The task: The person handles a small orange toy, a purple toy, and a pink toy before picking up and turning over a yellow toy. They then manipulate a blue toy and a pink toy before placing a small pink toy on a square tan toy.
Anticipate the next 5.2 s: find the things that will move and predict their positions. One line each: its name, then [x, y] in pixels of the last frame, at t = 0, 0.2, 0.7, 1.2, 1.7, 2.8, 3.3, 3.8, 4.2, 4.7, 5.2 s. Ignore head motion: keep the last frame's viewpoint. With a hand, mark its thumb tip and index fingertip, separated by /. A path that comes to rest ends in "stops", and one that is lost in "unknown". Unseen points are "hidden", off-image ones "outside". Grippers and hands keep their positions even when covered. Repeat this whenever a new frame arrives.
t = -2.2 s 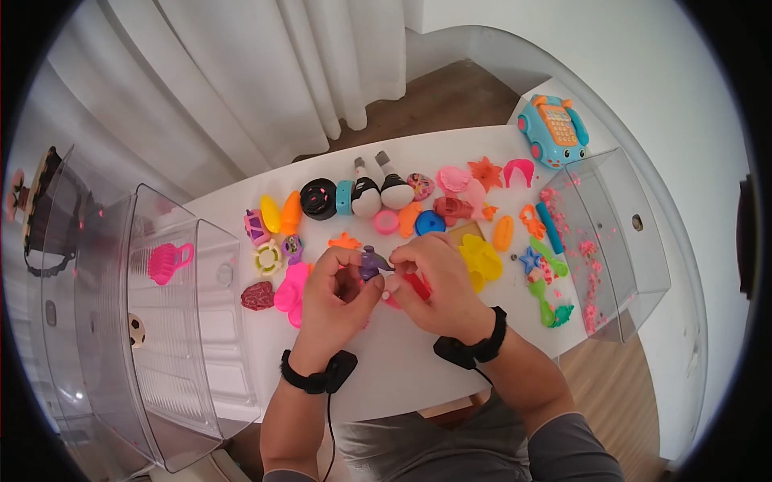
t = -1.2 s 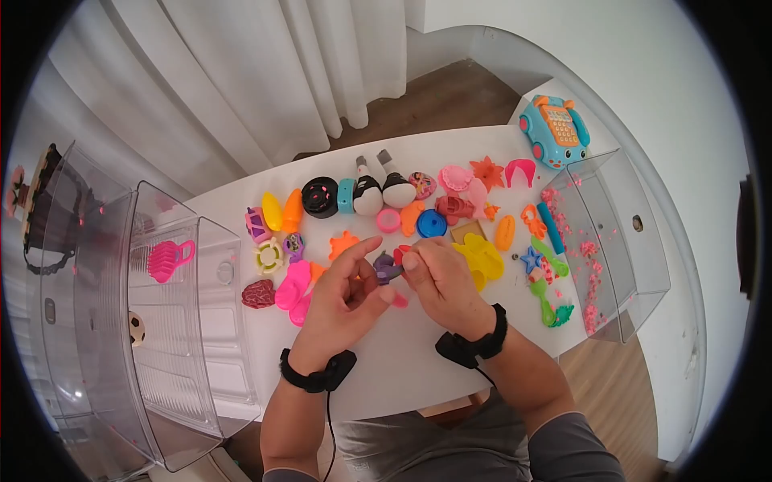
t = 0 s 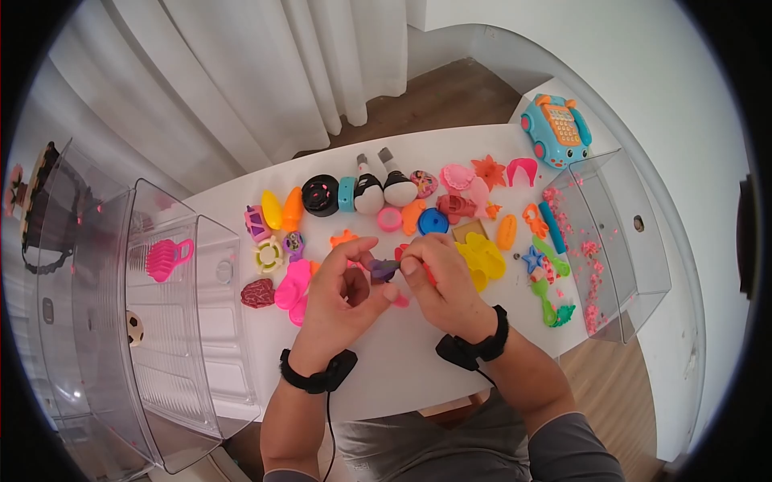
small purple figurine: [384, 270] [380, 263] [382, 268] [392, 266] [391, 265] [374, 263] [382, 270] [377, 254] [368, 256] stops
left hand: [394, 291]/[374, 244] [390, 285]/[373, 240] [390, 291]/[376, 246] [393, 289]/[381, 251] [390, 280]/[383, 261] [382, 279]/[372, 254] [387, 285]/[377, 264] [339, 252]/[340, 243] [341, 254]/[342, 244] [339, 252]/[342, 244] [350, 259]/[352, 253]
right hand: [403, 265]/[408, 264] [404, 264]/[407, 263] [405, 262]/[407, 263] [408, 256]/[411, 255] [407, 261]/[405, 254] [405, 280]/[388, 255] [386, 282]/[384, 254] [383, 261]/[384, 241] [385, 264]/[384, 239] [400, 278]/[401, 261] [401, 295]/[402, 274]

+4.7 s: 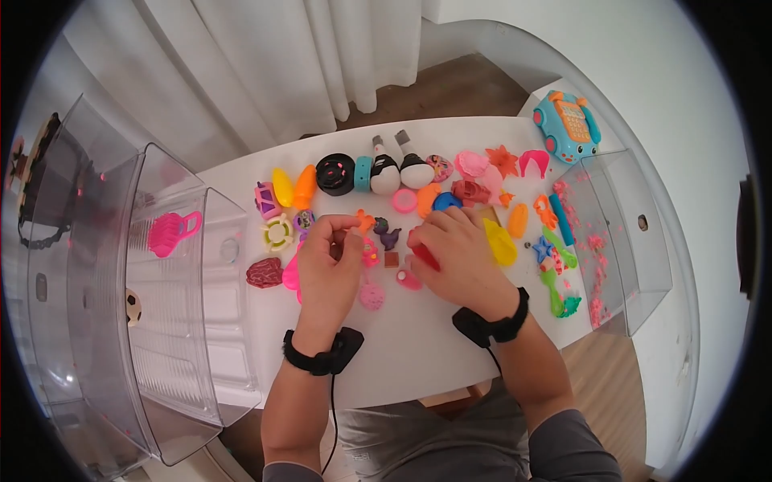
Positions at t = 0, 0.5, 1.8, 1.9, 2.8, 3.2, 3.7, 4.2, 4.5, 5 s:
small pink toy with white tip: [409, 280] [408, 270] [402, 258] [399, 261] [398, 256] [398, 253] [422, 245] [409, 271] [400, 266] [400, 266]
red-orange toy chili pepper: [412, 238] [412, 238] [412, 238] [412, 238] [412, 238] [412, 238] [412, 238] [412, 238] [424, 236] [427, 233]
left hand: [356, 230]/[359, 222] [367, 237]/[368, 232] [408, 277]/[406, 257] [411, 275]/[404, 260] [382, 239]/[403, 245] [406, 257]/[399, 232] [389, 268]/[383, 232] [384, 267]/[383, 251] [382, 267]/[380, 251] [387, 268]/[380, 237]
right hand: [416, 260]/[418, 242] [416, 277]/[419, 255] [405, 274]/[410, 240] [404, 274]/[407, 242] [401, 276]/[401, 237] [415, 266]/[414, 246] [420, 249]/[428, 239] [406, 276]/[414, 263] [431, 253]/[437, 242] [443, 251]/[452, 241]

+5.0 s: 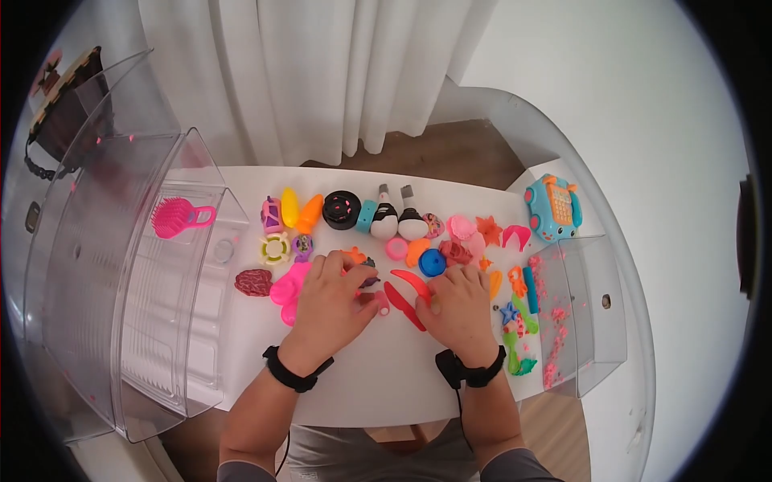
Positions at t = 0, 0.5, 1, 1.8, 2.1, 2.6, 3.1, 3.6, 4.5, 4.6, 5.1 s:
red-orange toy chili pepper: [411, 281] [393, 292] [375, 274] [367, 264] [380, 254] [369, 269] [371, 280] [384, 309] [396, 272] stops
red toy knife: [404, 306] [404, 306] [406, 297] [406, 279] [421, 260] [414, 267] [407, 288] [415, 297] stops
left hand: [372, 304]/[373, 276] [391, 307]/[392, 289] [374, 270]/[375, 266] [369, 260]/[376, 254] [378, 273]/[376, 253] [372, 275]/[368, 256] [376, 271]/[369, 261] [397, 311]/[388, 299] [357, 266]/[361, 256] stops
right hand: [423, 299]/[433, 291] [397, 320]/[403, 310] [416, 307]/[424, 298] [414, 292]/[420, 286] [432, 278]/[436, 259] [428, 284]/[427, 269] [419, 292]/[426, 295] [404, 307]/[399, 284] [403, 298]/[414, 291] [404, 299]/[413, 293] [458, 277]/[458, 268]

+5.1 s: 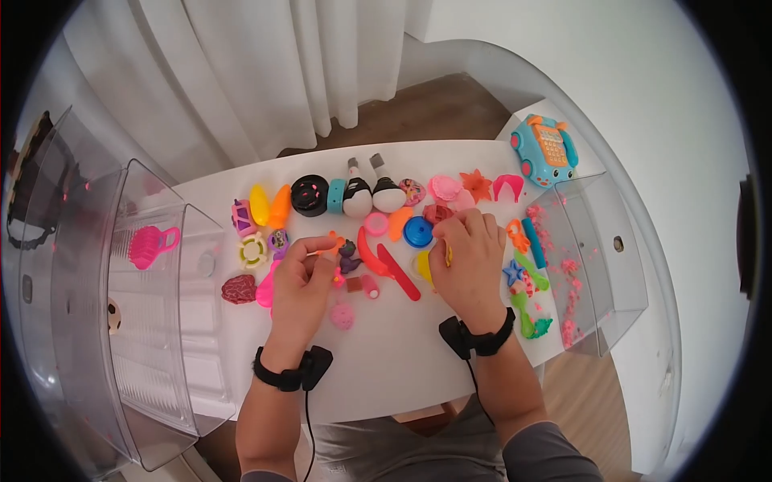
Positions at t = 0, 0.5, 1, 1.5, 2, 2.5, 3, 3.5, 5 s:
round blue lid: [419, 231] [419, 231] [421, 237] [420, 238] [401, 251] [373, 284] [414, 239] stops
yellow toy shoe: [425, 266] [425, 266] [425, 266] [425, 266] [425, 266] [425, 266] [425, 266] hidden [441, 262]
left hand: [333, 256]/[335, 244] [326, 256]/[331, 245] [333, 255]/[336, 246] [334, 255]/[337, 246] [345, 261]/[348, 245] [363, 274]/[366, 270] [355, 264]/[366, 273] [335, 252]/[345, 261] [320, 246]/[335, 257]
right hand: [444, 244]/[443, 235] [445, 250]/[448, 234] [423, 253]/[433, 223] [419, 254]/[436, 229] [408, 263]/[408, 248] [391, 286]/[379, 273] [406, 265]/[421, 231] [418, 254]/[436, 225] [440, 283]/[463, 257]

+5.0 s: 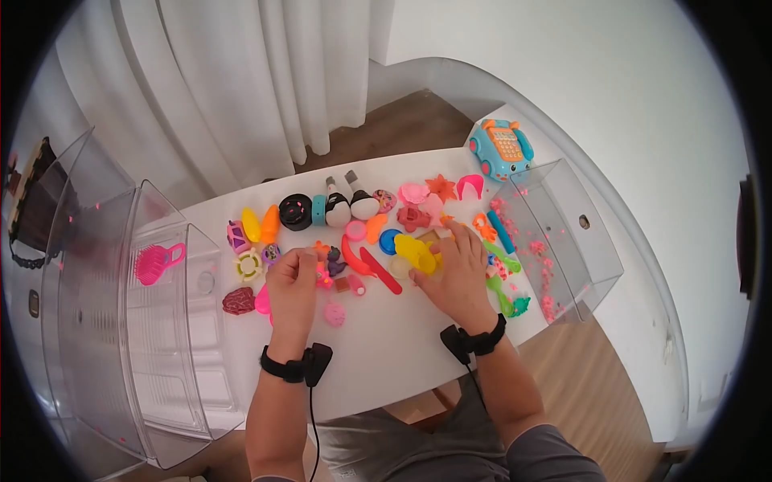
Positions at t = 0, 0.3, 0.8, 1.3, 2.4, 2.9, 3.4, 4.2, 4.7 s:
yellow toy shoe: [415, 253] [383, 240] [338, 260] [323, 256] [331, 257] [325, 254] [342, 258] [344, 259] [349, 253]
yellow toy shoe: [444, 258] [444, 258] [444, 258] [444, 259] [352, 267] [342, 262] [364, 251] [359, 252] [364, 243]
left hand: [310, 250]/[323, 260] [318, 253]/[327, 259] [352, 267]/[351, 250] [325, 251]/[338, 251] [329, 271]/[349, 267] [328, 261]/[346, 261] [356, 275]/[351, 260] [363, 287]/[354, 263] [350, 268]/[347, 255]
right hand: [418, 274]/[434, 248] [389, 262]/[406, 236] [353, 285]/[364, 256] [447, 270]/[455, 238] [361, 262]/[355, 255] [353, 281]/[363, 238] [352, 292]/[346, 249] [362, 284]/[353, 244] [350, 285]/[359, 240]

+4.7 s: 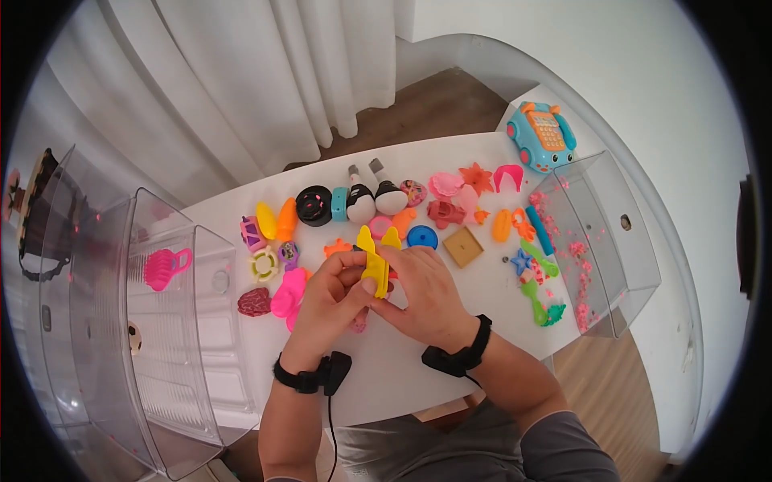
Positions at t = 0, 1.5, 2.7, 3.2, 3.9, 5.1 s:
yellow toy shoe: [388, 245] [371, 268] [371, 258] [391, 252] [373, 258] [378, 260]
left hand: [371, 277]/[369, 260] [347, 277]/[380, 264] [358, 264]/[374, 265] [351, 259]/[364, 258] [358, 262]/[364, 260] [362, 267]/[362, 263]
right hand: [371, 295]/[381, 247] [364, 310]/[378, 252] [366, 301]/[385, 231] [396, 271]/[402, 264] [380, 287]/[383, 281] [383, 283]/[392, 285]

